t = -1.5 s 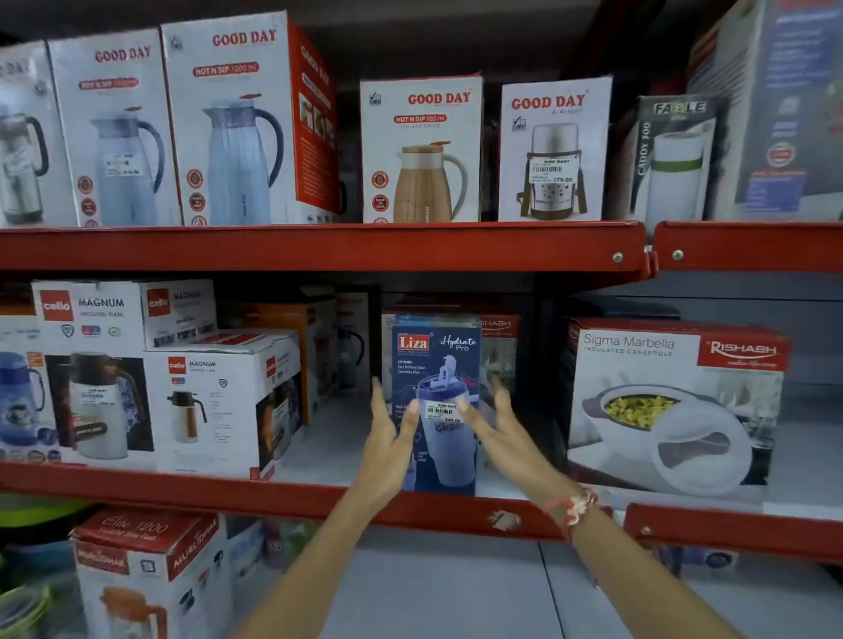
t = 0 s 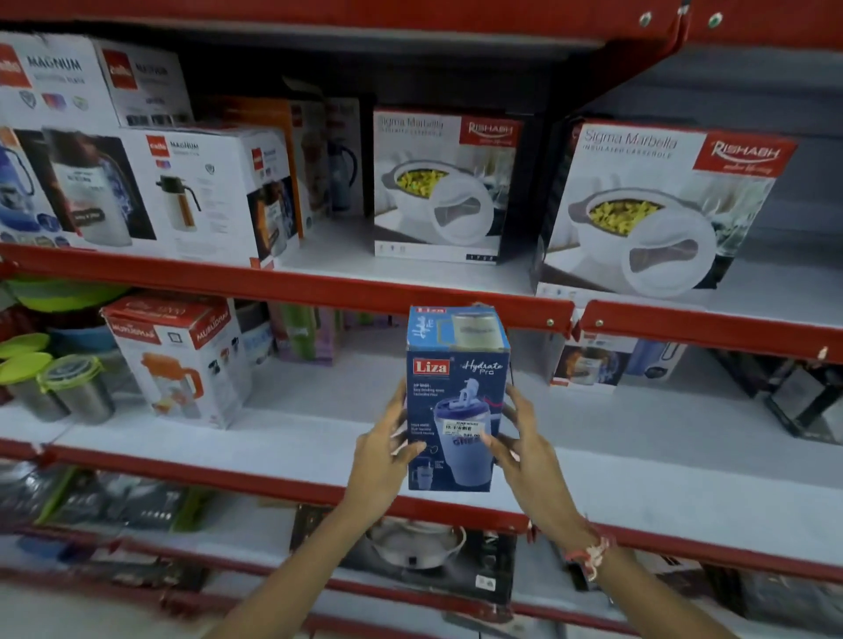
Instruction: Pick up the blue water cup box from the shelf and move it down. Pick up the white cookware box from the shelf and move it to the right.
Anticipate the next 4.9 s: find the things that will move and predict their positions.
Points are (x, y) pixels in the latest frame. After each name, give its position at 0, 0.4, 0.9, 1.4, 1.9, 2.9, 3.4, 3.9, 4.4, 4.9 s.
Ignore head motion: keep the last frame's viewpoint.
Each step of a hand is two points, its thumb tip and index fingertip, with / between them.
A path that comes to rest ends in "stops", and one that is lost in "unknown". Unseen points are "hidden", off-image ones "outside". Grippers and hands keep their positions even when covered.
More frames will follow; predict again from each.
white Rishabh casserole box: (655, 217) (655, 217) (655, 217) (655, 217) (648, 214) (531, 207) (466, 173) (441, 192) stops
left hand: (431, 443)/(412, 384) (424, 443)/(413, 401) (436, 455)/(411, 390) (521, 293)/(515, 246) (587, 232)/(538, 182) (418, 267)/(387, 169) (392, 222)/(360, 147) (386, 236)/(361, 191) (381, 225)/(339, 192) (409, 385)/(394, 359)
right hand: (482, 429)/(499, 379) (475, 443)/(489, 402) (497, 455)/(508, 406) (631, 266)/(665, 230) (702, 219)/(723, 192) (637, 267)/(660, 190) (540, 222)/(566, 165) (495, 229)/(519, 187) (498, 233)/(529, 197) (494, 380)/(508, 360)

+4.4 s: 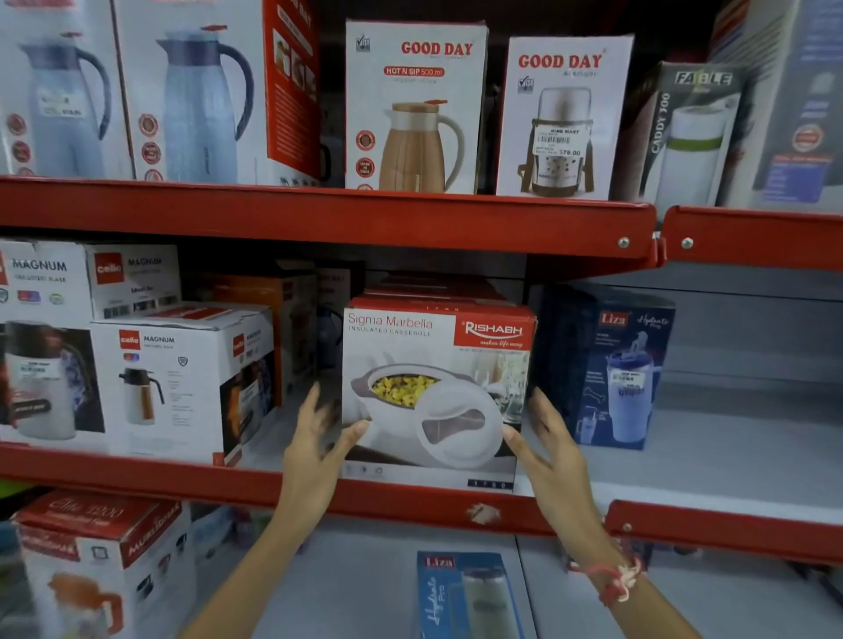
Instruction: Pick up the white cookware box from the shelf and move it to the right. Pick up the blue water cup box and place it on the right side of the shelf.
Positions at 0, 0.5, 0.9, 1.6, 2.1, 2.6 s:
blue Liza water cup box: (468, 603) (468, 603) outside outside (650, 587) (698, 404)
left hand: (368, 422)/(323, 380) (400, 632)/(380, 586) outside (465, 558)/(455, 482) (534, 486)/(522, 423) (651, 390)/(615, 346)
right hand: (500, 430)/(528, 385) (512, 629)/(526, 588) outside (597, 563)/(569, 478) (666, 501)/(633, 430) (725, 396)/(727, 364)

